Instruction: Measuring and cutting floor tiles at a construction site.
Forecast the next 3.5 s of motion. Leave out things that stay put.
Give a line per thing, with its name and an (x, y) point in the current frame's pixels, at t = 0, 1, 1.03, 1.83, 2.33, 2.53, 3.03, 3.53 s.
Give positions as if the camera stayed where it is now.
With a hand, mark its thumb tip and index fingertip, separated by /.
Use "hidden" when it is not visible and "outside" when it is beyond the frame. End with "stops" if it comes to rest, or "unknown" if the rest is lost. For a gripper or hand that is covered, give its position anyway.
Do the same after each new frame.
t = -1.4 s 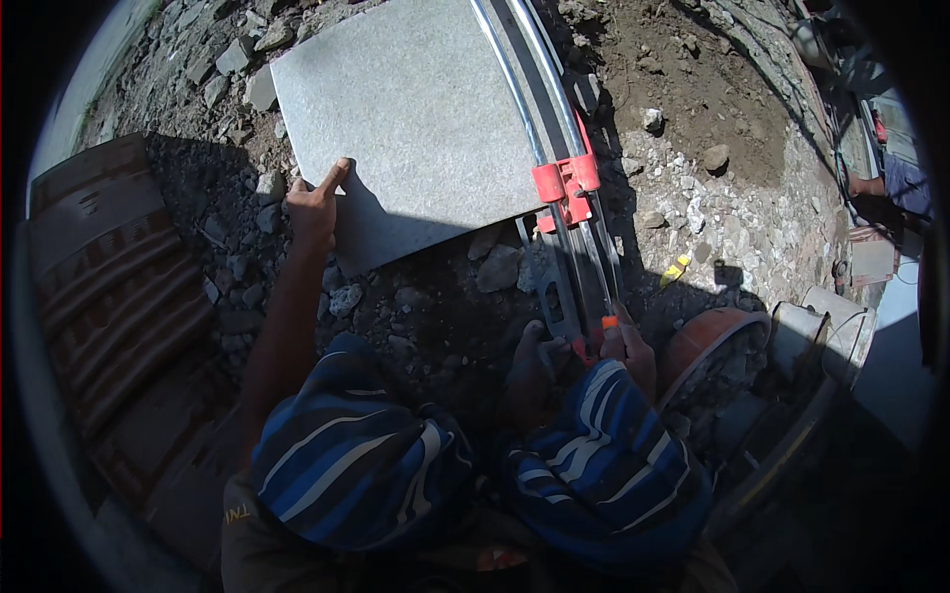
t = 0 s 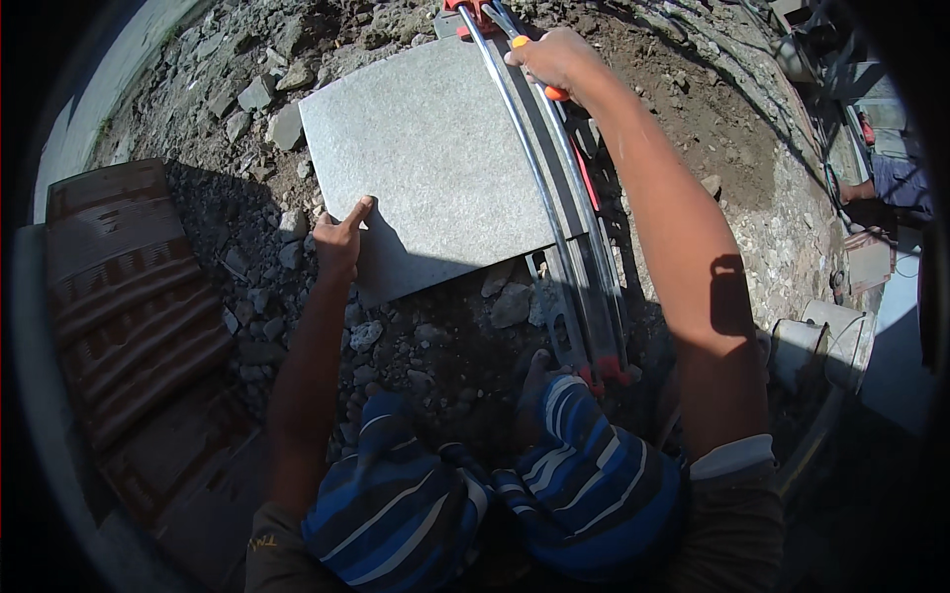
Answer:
large grey floor tile: (430, 168) (422, 167) (428, 166) (371, 248) (345, 296) (341, 295) (337, 314) (308, 318)
narrow grey tile strip: hidden hidden hidden (578, 169) (653, 121) (520, 69) (131, 264) (143, 259)
tile cutter's red sliding carriage with lever handle: (475, 7) (543, 149) (560, 176) (591, 299) stops
left hand: (368, 213)/(363, 202) (363, 215)/(371, 201) (364, 214)/(374, 201) (300, 299)/(302, 302) (309, 348)/(307, 351) (320, 355)/(329, 345) (328, 368)/(335, 347) (330, 402)/(332, 332)
right hand: (508, 59)/(532, 66) (603, 284)/(606, 288) (615, 334)/(618, 334) (559, 198)/(592, 147) (691, 217)/(694, 212) (589, 199)/(591, 193) (180, 332)/(206, 289) (265, 321)/(279, 211)

